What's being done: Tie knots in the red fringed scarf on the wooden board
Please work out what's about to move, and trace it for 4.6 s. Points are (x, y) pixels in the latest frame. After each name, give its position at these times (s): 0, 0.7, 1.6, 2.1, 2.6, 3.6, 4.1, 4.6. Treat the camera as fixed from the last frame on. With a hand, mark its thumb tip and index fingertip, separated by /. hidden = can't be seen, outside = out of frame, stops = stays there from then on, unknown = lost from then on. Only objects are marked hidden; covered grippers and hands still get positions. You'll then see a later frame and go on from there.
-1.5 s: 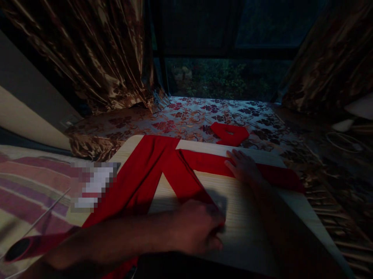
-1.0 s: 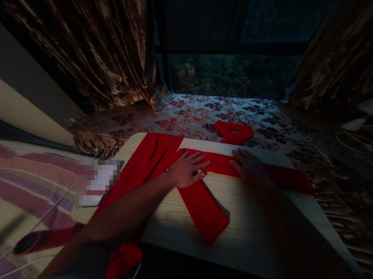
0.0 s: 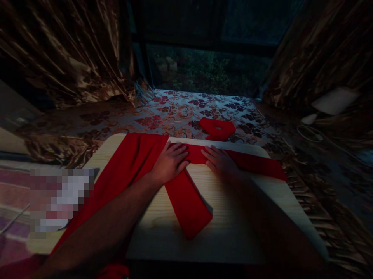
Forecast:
red fringed scarf: (196, 155) (196, 153) (201, 153) (202, 153) (200, 153) (200, 175) (201, 170) (196, 174)
left hand: (188, 163)/(191, 154) (187, 166)/(189, 158) (186, 166)/(188, 158) (186, 167)/(188, 158) (186, 167)/(189, 157) (188, 166)/(190, 156) (186, 163)/(188, 154) (188, 168)/(194, 167)
right hand: (207, 162)/(202, 151) (203, 173)/(199, 157) (238, 155)/(239, 148) (267, 156)/(271, 164) (280, 156)/(293, 152) (206, 223)/(197, 217) (196, 194)/(180, 184) (203, 183)/(190, 176)

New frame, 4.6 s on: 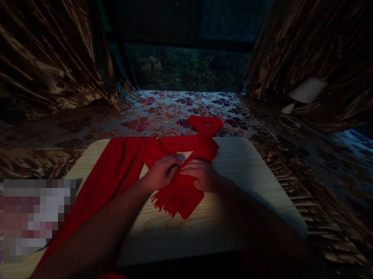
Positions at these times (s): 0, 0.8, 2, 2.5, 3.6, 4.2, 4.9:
red fringed scarf: (185, 172) (178, 147) (184, 164) (180, 163) (181, 166) (183, 169) (185, 176)
left hand: (176, 167)/(182, 165) (183, 188)/(184, 185) (184, 165)/(181, 161) (172, 187)/(172, 179) (166, 189)/(171, 182) (177, 199)/(186, 195) (162, 177)/(163, 176)
right hand: (192, 180)/(179, 175) (203, 149)/(202, 147) unknown

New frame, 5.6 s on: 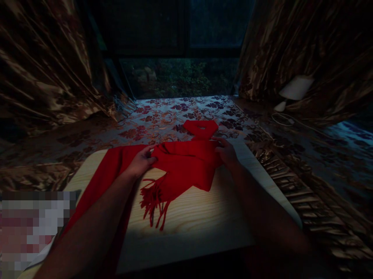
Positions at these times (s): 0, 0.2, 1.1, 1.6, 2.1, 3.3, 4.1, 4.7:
red fringed scarf: (184, 167) (183, 168) (190, 168) (187, 168) (184, 171) (189, 174) (187, 171) (188, 168)
left hand: (160, 158)/(158, 145) (166, 159)/(162, 145) (169, 161)/(170, 153) (167, 166)/(170, 151) (174, 163)/(172, 152) (171, 162)/(174, 155) (163, 156)/(166, 156) (188, 186)/(188, 169)
right hand: (215, 151)/(210, 139) (213, 151)/(210, 141) (212, 147)/(213, 145) (194, 159)/(191, 153) (191, 165)/(195, 164) (197, 159)/(195, 154) (212, 150)/(209, 149) (193, 164)/(193, 163)

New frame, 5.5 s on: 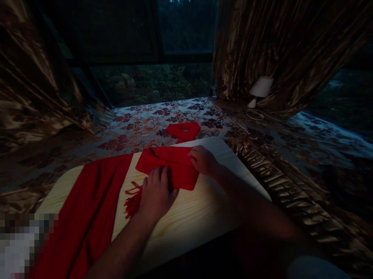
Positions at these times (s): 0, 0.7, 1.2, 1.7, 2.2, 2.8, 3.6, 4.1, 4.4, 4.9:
red fringed scarf: (169, 167) (169, 172) (170, 174) (171, 176) (171, 175) (173, 175) (175, 175) (171, 172) (165, 168) (167, 167)
left hand: (176, 186)/(168, 167) (165, 188)/(157, 179) (168, 184)/(169, 183) (173, 190)/(173, 189) (173, 186)/(171, 192) (163, 178)/(166, 183) (154, 155)/(156, 153) (154, 157)/(149, 159) (187, 175)/(187, 161) (191, 192)/(187, 187)
right hand: (192, 160)/(187, 158) (189, 168)/(190, 170) (183, 175)/(184, 171) (197, 173)/(184, 162) (197, 164)/(194, 165) (193, 161)/(188, 163) (191, 148)/(190, 143) (190, 146)/(187, 145) (188, 147)/(188, 143) (186, 149)/(187, 146)

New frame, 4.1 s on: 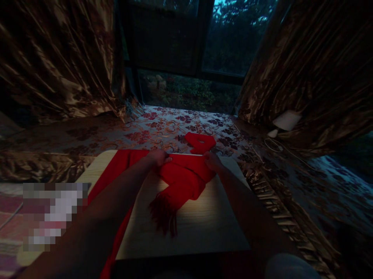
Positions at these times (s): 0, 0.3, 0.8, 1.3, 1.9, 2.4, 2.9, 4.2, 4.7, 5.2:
red fringed scarf: (182, 178) (179, 173) (181, 172) (180, 175) (178, 174) (182, 176) (179, 179) (181, 180) (180, 181) (186, 166)
left hand: (173, 161)/(167, 160) (199, 186)/(202, 174) (198, 202)/(195, 197) (198, 203)/(207, 188) (205, 200)/(206, 189) (187, 181)/(182, 169) unknown
right hand: (205, 160)/(203, 157) (203, 160)/(203, 156) (200, 161)/(202, 158) (205, 168)/(206, 159) (207, 165)/(207, 156) (198, 166)/(199, 157) (226, 165)/(221, 168) (192, 179)/(185, 170) (190, 177)/(191, 178) (235, 162)/(232, 170)

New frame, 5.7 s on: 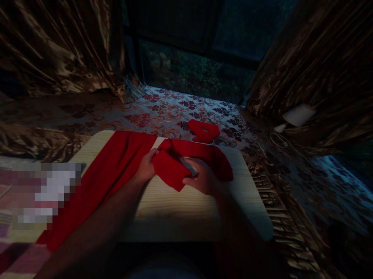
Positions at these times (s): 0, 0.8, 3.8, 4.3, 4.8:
red fringed scarf: (188, 155) (178, 169) (173, 146) (169, 137) (176, 161)
left hand: (166, 160)/(160, 159) (152, 150)/(151, 147) (98, 133)/(94, 119) (122, 118)/(120, 111) (137, 137)/(139, 132)
right hand: (185, 177)/(185, 161) (185, 214)/(185, 199) (257, 152)/(249, 146) unknown

